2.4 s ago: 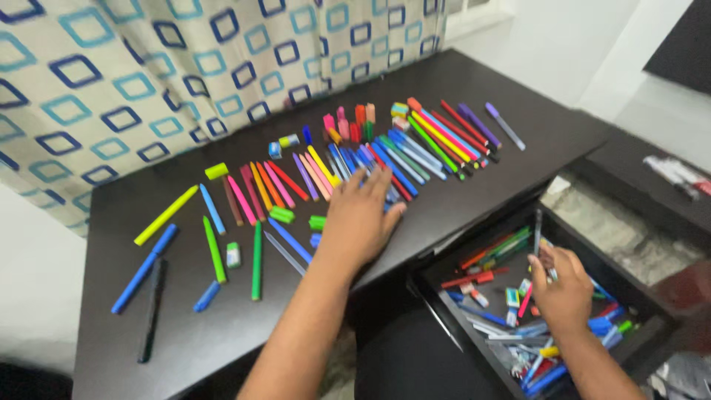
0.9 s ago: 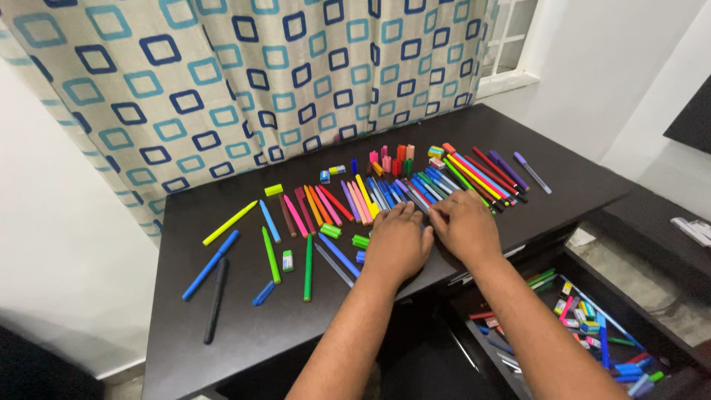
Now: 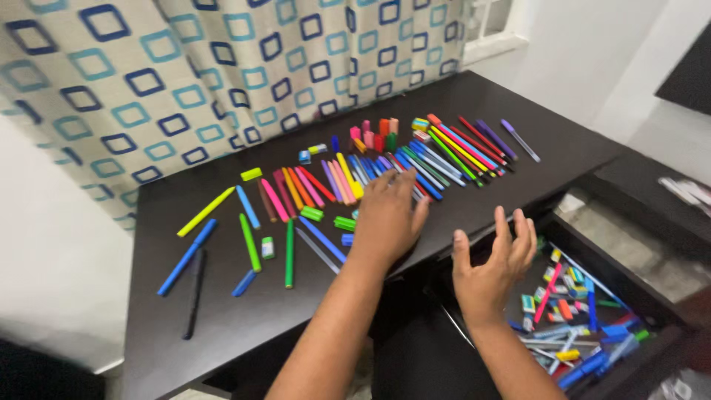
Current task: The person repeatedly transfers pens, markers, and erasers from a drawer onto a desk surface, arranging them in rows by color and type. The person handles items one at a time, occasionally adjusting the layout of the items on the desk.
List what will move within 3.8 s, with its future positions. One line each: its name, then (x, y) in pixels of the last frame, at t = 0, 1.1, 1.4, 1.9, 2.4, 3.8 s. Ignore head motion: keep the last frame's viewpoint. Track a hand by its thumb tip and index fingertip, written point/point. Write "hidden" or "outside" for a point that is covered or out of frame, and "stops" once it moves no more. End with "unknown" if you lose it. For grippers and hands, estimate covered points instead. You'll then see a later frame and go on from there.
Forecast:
pink pencil: (548, 293) (548, 293) (548, 293) (577, 235) (555, 226) (491, 114)
left hand: (426, 200)/(410, 170) (548, 279)/(554, 249) (523, 280)/(531, 255) (522, 281)/(520, 262) (514, 278)/(524, 247) (268, 225)/(259, 195)
right hand: (455, 232)/(494, 207) (541, 290)/(544, 287) (545, 296)/(546, 283) (538, 300)/(557, 276) (533, 284)/(523, 273) (497, 157)/(510, 142)

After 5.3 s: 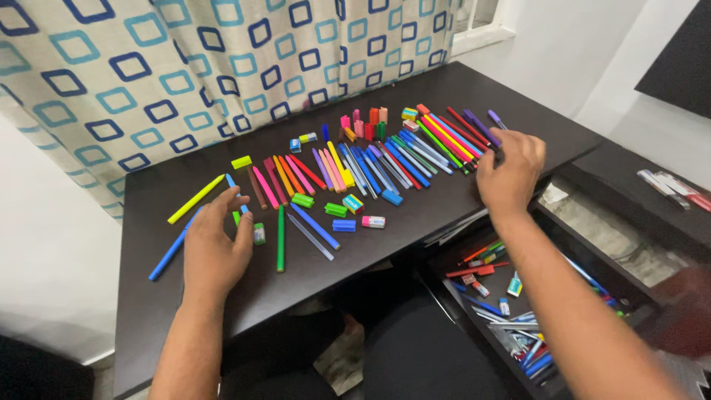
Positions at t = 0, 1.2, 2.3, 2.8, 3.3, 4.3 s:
orange-red marker: (463, 272) hidden hidden (483, 248) (481, 245) (510, 119)
orange-red marker cap: (485, 270) (496, 260) (510, 259) (524, 250) hidden hidden
left hand: (247, 217)/(235, 188) (491, 263)/(499, 249) (479, 276)/(482, 266) (470, 265)/(476, 248) (492, 254)/(489, 245) (462, 201)/(457, 165)
right hand: (489, 155)/(494, 133) (487, 268)/(490, 253) (494, 254)/(493, 257) (511, 244)/(513, 240) (506, 253)/(503, 255) (526, 140)/(532, 142)

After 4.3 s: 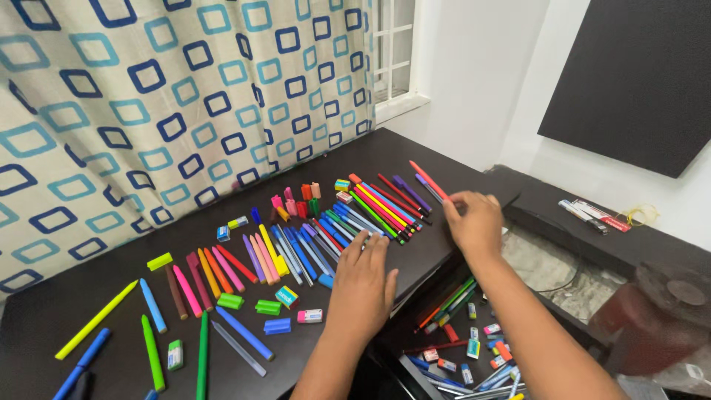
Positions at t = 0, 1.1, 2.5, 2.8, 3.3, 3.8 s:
right hand: (446, 201)/(452, 201) (446, 322)/(453, 320) (451, 364)/(453, 329) (451, 366)/(453, 347) (466, 345)/(462, 330) (459, 353)/(459, 338)

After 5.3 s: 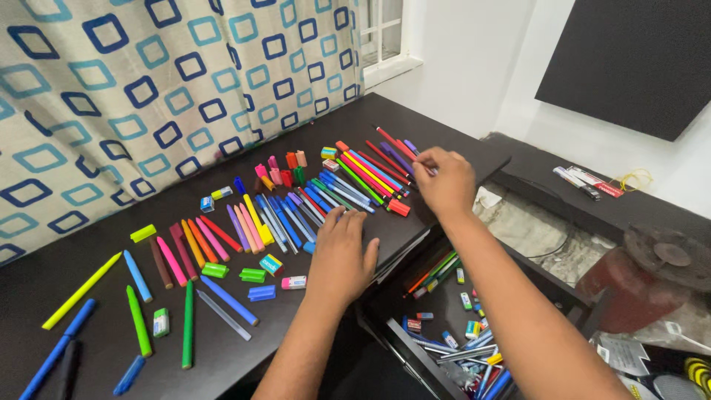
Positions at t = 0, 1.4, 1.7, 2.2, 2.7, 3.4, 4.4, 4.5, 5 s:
red pencil with black end: (399, 147) (385, 156) stops
pink and white eraser: hidden hidden hidden hidden (397, 239) hidden (360, 219) stops
left hand: (375, 243)/(362, 214) (374, 242)/(361, 214) (375, 242)/(363, 213) (374, 244)/(361, 216) (365, 241)/(356, 214) (369, 248)/(373, 218) (436, 307)/(438, 300) (436, 309)/(440, 301) (441, 290)/(436, 282)
right hand: (416, 162)/(420, 160) (425, 302)/(419, 290) (426, 306)/(418, 296) (431, 301)/(426, 297) (393, 247)/(399, 235) (422, 281)/(431, 261) (449, 302)/(440, 292) (450, 303)/(440, 292) (447, 304)/(437, 270)

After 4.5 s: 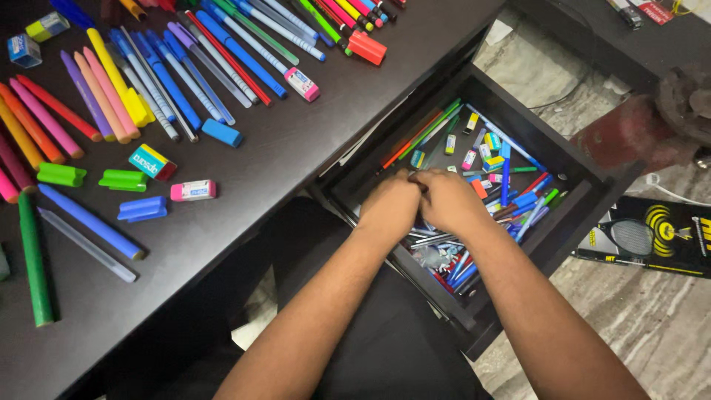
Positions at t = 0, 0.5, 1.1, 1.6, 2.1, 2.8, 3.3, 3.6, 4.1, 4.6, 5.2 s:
orange and white eraser: hidden hidden (139, 213) outside outside outside stops
left hand: (405, 199)/(411, 190) (415, 190)/(410, 177) outside outside outside outside (269, 279)/(222, 216) (406, 233)/(412, 195) (423, 226)/(422, 206) (426, 216)/(420, 204) (404, 227)/(406, 204)
right hand: (423, 194)/(413, 180) (420, 208)/(414, 161) (133, 263)/(91, 192) outside outside outside (424, 181)/(433, 162) (439, 199)/(441, 179) (433, 206)/(429, 188) (429, 204)/(424, 188) (414, 228)/(413, 200)

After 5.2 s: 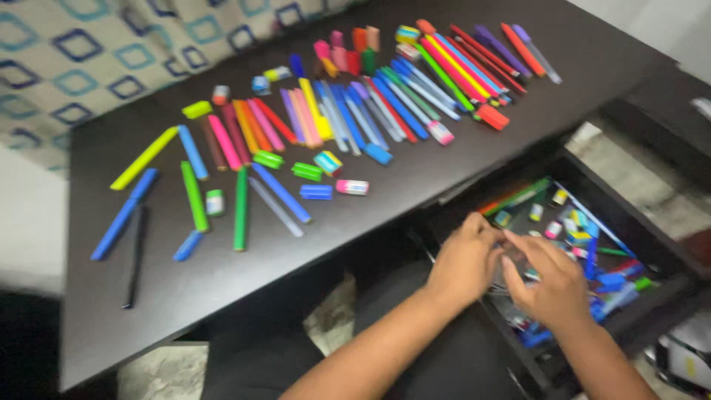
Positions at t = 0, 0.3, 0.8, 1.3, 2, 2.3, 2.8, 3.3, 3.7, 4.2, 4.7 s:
blue and white eraser: hidden (450, 248) (240, 200) (152, 188) (162, 200) stops
red and white striped eraser: (445, 264) (445, 264) (445, 264) (445, 264) (445, 264) (445, 264) (445, 264) (467, 246) (480, 236) (492, 227) (482, 222)
left hand: (498, 254)/(502, 235) (455, 257)/(456, 240) (212, 225)/(188, 186) (92, 244)/(68, 219) (96, 240)/(57, 213) (77, 220)/(24, 195) (436, 271)/(442, 240) (474, 247)/(478, 232) (477, 239)/(474, 234) (479, 235)/(481, 207) (332, 155)/(321, 108)
right hand: (506, 258)/(510, 231) (454, 264)/(468, 236) (231, 230)/(229, 201) (132, 204)/(136, 188) (155, 197)/(163, 184) (302, 192)/(304, 186) (516, 228)/(522, 223) (487, 253)/(488, 241) (480, 258)/(482, 241) (491, 236)/(497, 225) (483, 228)/(494, 222)

